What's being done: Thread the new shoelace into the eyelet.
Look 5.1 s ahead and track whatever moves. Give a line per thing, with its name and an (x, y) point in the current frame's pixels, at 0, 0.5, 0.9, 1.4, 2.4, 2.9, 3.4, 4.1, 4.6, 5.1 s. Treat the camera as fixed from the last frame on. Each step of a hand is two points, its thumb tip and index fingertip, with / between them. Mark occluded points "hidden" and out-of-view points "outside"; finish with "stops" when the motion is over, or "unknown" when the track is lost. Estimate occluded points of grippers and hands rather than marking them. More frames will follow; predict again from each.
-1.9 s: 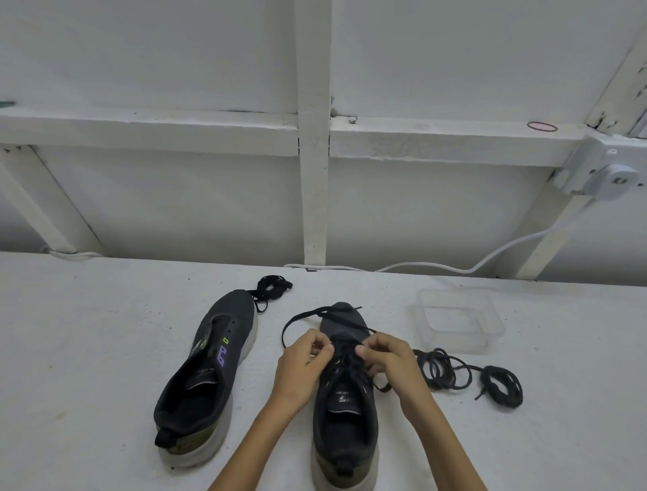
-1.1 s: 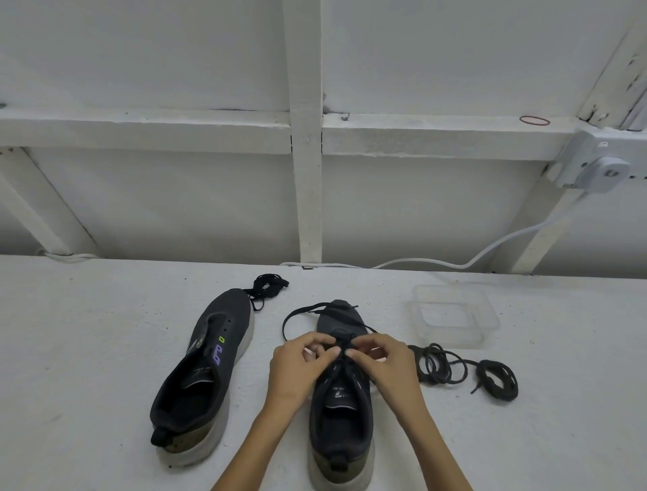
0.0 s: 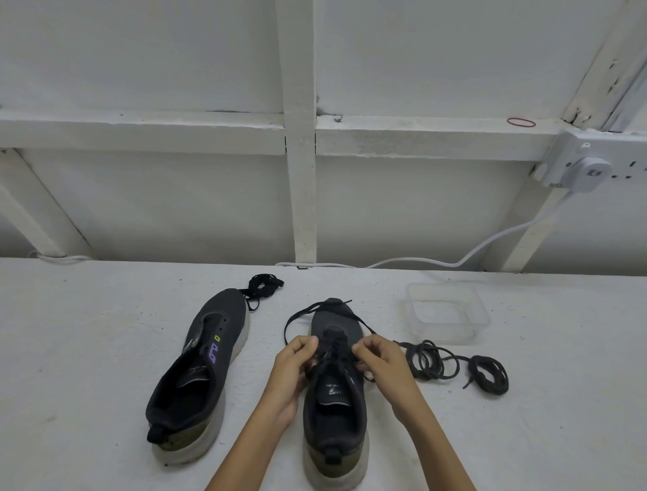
left hand: (320, 340)/(325, 346) (324, 348)/(319, 354) (323, 353)/(325, 357) (324, 347)/(323, 348) (303, 350)/(300, 364) (313, 343)/(311, 355) (301, 362)/(301, 364) (308, 363)/(304, 378) (321, 348)/(325, 364) (313, 346)/(315, 366)
right hand: (354, 346)/(352, 356) (343, 355)/(346, 358) (344, 356)/(344, 360) (342, 347)/(346, 358) (346, 351)/(345, 358) (341, 353)/(342, 363) (349, 369)/(363, 380) (351, 366)/(351, 372) (338, 354)/(338, 366) (350, 350)/(355, 371)

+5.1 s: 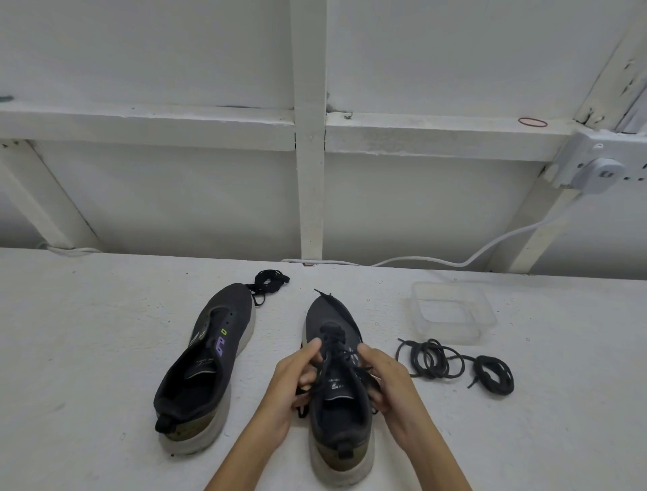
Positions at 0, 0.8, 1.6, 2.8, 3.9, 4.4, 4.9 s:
flat black shoelace: (337, 354) (335, 358) (340, 336) (354, 276) (341, 262) (344, 269) (348, 269)
left hand: (319, 342)/(321, 362) (296, 334)/(294, 340) (373, 382)/(317, 319) (336, 287)/(341, 302) (339, 204)/(339, 223) (345, 209)/(352, 229) (335, 242)/(343, 234)
right hand: (356, 346)/(361, 368) (366, 349)/(381, 358) (325, 324)/(336, 316) (345, 255)/(355, 236) (333, 223)/(340, 207) (342, 224)/(348, 224) (347, 243)/(349, 241)

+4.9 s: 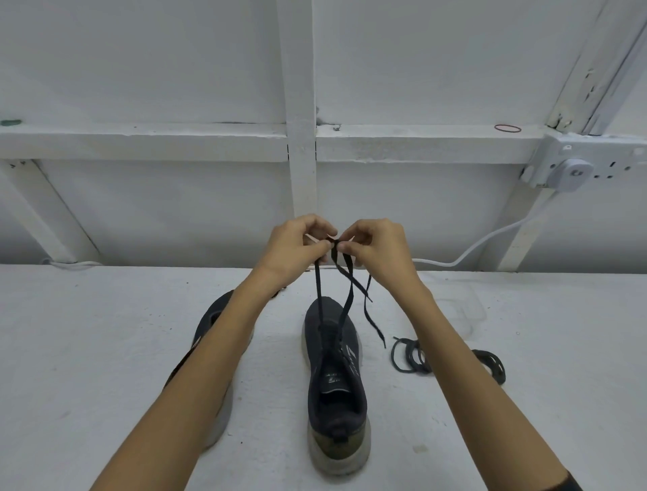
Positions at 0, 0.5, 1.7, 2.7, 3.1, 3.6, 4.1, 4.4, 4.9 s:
flat black shoelace: (341, 268) (338, 268) (336, 273) (333, 344) (333, 355) (333, 357) (332, 357) (331, 354) (335, 347)
left hand: (327, 243)/(335, 235) (329, 244)/(340, 246) (295, 247)/(297, 249) (318, 340)/(323, 344) (295, 358)/(297, 365) (294, 365)/(291, 372) (262, 316)/(272, 335) (265, 312)/(284, 313) (309, 313)/(322, 305)
right hand: (339, 244)/(341, 242) (344, 238)/(342, 246) (357, 268)/(347, 263) (348, 346)/(350, 351) (389, 365)/(395, 369) (392, 367)/(399, 372) (398, 354)/(402, 366) (395, 310)/(393, 329) (357, 307)/(350, 315)

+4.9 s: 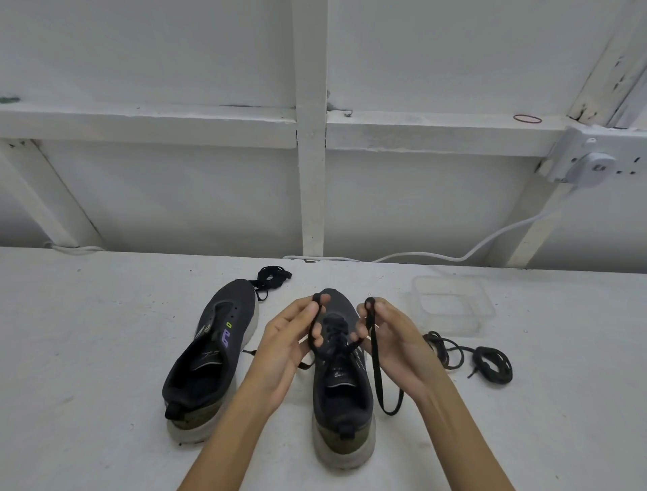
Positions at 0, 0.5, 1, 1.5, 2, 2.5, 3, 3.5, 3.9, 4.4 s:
flat black shoelace: (344, 342) (345, 324) (342, 312) (336, 310) (335, 314) (353, 330) (349, 339) (351, 330) (340, 343) (338, 348)
left hand: (317, 306)/(331, 298) (321, 283)/(338, 293) (327, 291)/(341, 273) (336, 298)/(336, 290) (331, 307)/(341, 303) (345, 335)/(348, 326) (340, 326)/(346, 327) (340, 321)/(341, 312) (277, 329)/(277, 323) (260, 340)/(263, 338)
right hand: (368, 302)/(359, 309) (367, 277)/(350, 290) (352, 298)/(337, 282) (340, 316)/(355, 298) (342, 307)/(348, 300) (352, 314)/(351, 307) (347, 337)/(338, 345) (350, 318)/(341, 324) (392, 344)/(386, 346) (412, 363)/(407, 365)

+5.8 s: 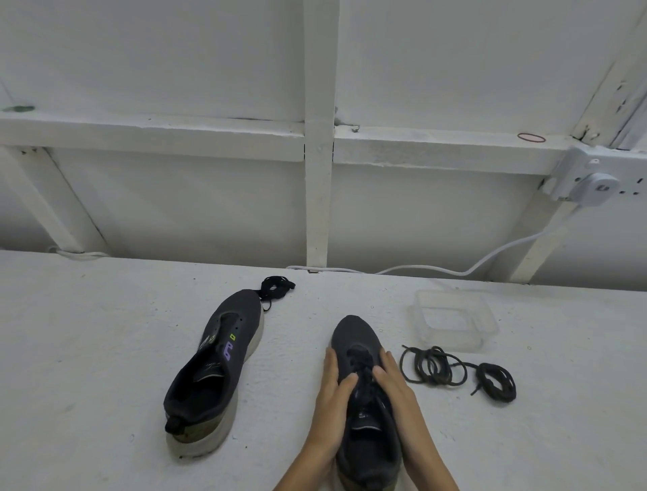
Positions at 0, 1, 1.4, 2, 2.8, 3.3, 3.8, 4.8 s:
dark grey sneaker: (365, 407) (321, 388) stops
dark grey sneaker with purple marks: (213, 371) (192, 357) (197, 366) (203, 399) (217, 403) (224, 404) stops
flat black shoelace: (275, 289) (275, 289) (275, 289) (275, 289) (258, 286) (233, 279) (231, 287) (248, 290)
left hand: (358, 371)/(334, 345) (211, 322)/(211, 307) (215, 341)/(208, 318) (207, 368)/(205, 341) (188, 373)/(194, 353) (204, 283)/(207, 278) (122, 298)/(127, 288) (197, 318)/(205, 305)
right hand: (370, 362)/(377, 339) (232, 311)/(222, 309) (229, 333)/(226, 325) (236, 360)/(237, 346) (260, 286)/(261, 289) (237, 272)/(237, 274) (339, 259)/(329, 263) (298, 304)/(297, 298)

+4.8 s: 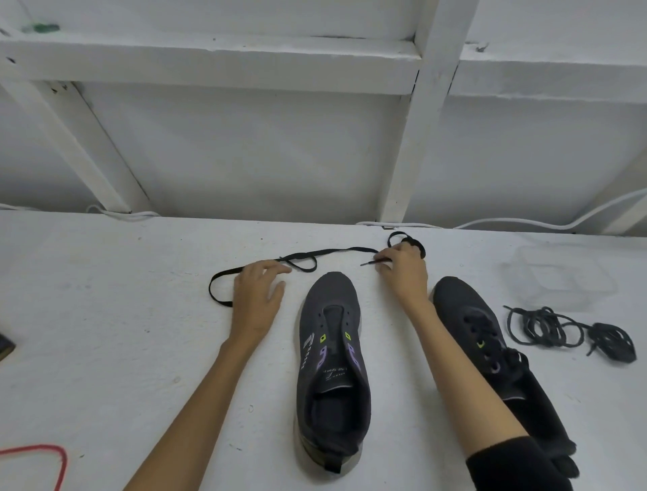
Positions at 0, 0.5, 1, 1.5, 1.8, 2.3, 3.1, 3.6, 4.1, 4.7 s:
flat black shoelace: (329, 251) (331, 250) (302, 249) (287, 226) (265, 221) stops
left hand: (282, 283)/(289, 269) (297, 271)/(297, 256) (307, 279)/(295, 290) (303, 275)/(303, 276) (300, 272)/(302, 268) (281, 295)/(284, 294) (278, 306)/(281, 295) (286, 332)/(294, 325) (283, 322)/(287, 321) (310, 321)/(315, 316)
right hand: (381, 264)/(377, 258) (395, 259)/(388, 259) (357, 231)/(350, 230) (354, 188)/(349, 186) (388, 185)/(386, 178) (389, 304)/(380, 302) (372, 324)/(365, 323) (371, 324)/(367, 323) (377, 321)/(369, 320) (360, 314)/(357, 312)

